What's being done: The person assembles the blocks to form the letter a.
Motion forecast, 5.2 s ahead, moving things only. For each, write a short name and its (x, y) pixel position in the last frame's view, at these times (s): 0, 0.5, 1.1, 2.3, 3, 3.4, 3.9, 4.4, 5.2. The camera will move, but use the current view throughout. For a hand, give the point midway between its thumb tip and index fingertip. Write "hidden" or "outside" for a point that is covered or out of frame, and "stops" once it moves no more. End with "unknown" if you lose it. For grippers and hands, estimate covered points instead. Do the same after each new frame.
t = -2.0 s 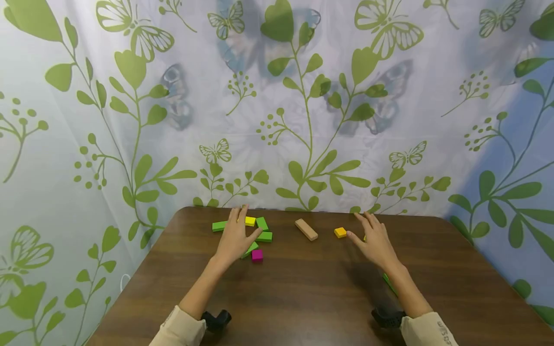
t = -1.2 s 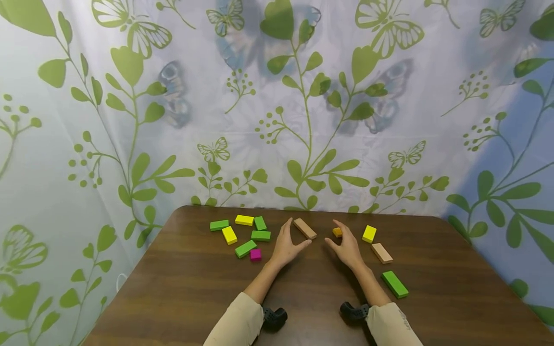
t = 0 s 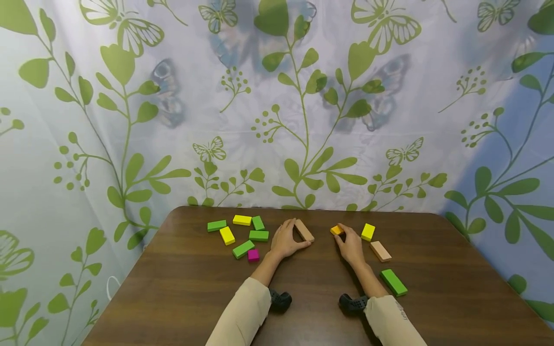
long plain wooden block: (304, 231) (302, 236) (305, 245) (305, 244) (305, 244) stops
small orange block: (337, 231) (325, 249) (312, 271) (306, 264) (305, 263) (307, 262) (306, 259) stops
left hand: (307, 231) (304, 236) (307, 244) (307, 241) (307, 241) (309, 242) (307, 241) (306, 241) (268, 233)
right hand: (341, 231) (329, 251) (316, 272) (313, 266) (310, 265) (311, 263) (311, 255) (310, 250) (310, 251)

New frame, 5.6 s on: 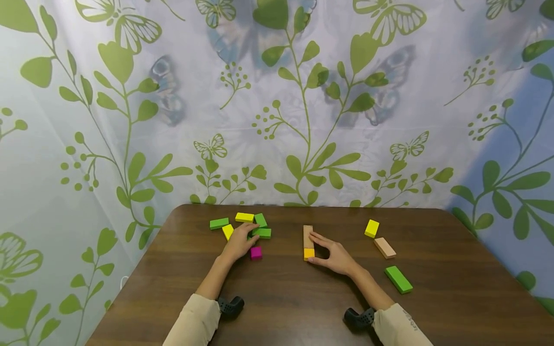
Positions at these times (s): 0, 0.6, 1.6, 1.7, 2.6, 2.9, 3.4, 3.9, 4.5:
green rectangular block: (262, 233) (263, 235) (286, 257) (287, 258) (293, 268) (293, 268) (294, 269) (304, 270) (305, 270)
left hand: (263, 231) (263, 235) (287, 259) (288, 261) (292, 272) (295, 266) (297, 269) (305, 269) (307, 269)

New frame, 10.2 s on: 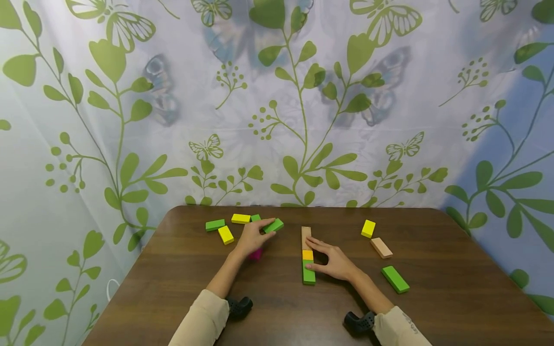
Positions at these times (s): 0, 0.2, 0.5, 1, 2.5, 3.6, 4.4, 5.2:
green rectangular block: (273, 227) (279, 229) (283, 234) (283, 236) (292, 231) stops
green rectangular block: (255, 218) (255, 218) (255, 218) (255, 218) (255, 218) (257, 221) (267, 225) (269, 231)
left hand: (279, 226) (285, 229) (289, 233) (288, 236) (293, 230) (268, 218) (273, 224) (275, 230)

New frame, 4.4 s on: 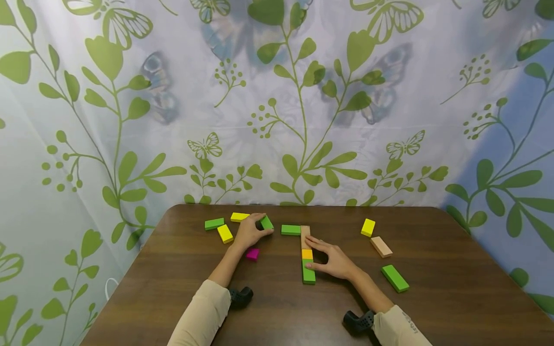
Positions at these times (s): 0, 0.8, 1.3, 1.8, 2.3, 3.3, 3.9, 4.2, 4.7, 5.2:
green rectangular block: (267, 224) (268, 229) (268, 235) (268, 236) (267, 228) stops
left hand: (273, 223) (274, 229) (270, 230) (267, 236) (267, 228) (271, 228) (265, 219) (249, 212) (243, 217) (245, 221)

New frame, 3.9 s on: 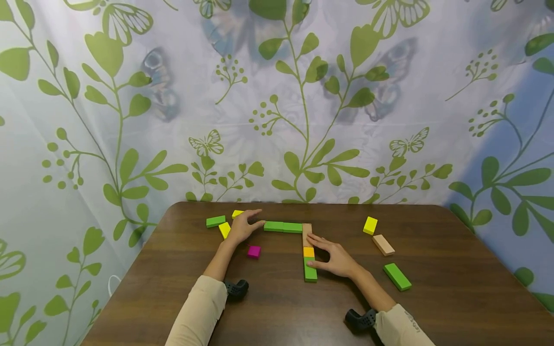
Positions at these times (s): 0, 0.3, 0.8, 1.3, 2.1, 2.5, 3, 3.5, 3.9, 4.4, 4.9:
yellow rectangular block: (238, 213) (238, 213) (242, 215) (245, 219) (289, 241) (293, 252) stops
small magenta block: (254, 252) (254, 252) (254, 252) (254, 252) (254, 252) (254, 252) (254, 252) (254, 252) (254, 252) (253, 250) (269, 262)
left hand: (266, 217) (251, 210) (244, 215) (246, 218) (290, 241) (294, 251) (295, 252) (295, 252) (292, 248) (267, 248) (278, 264)

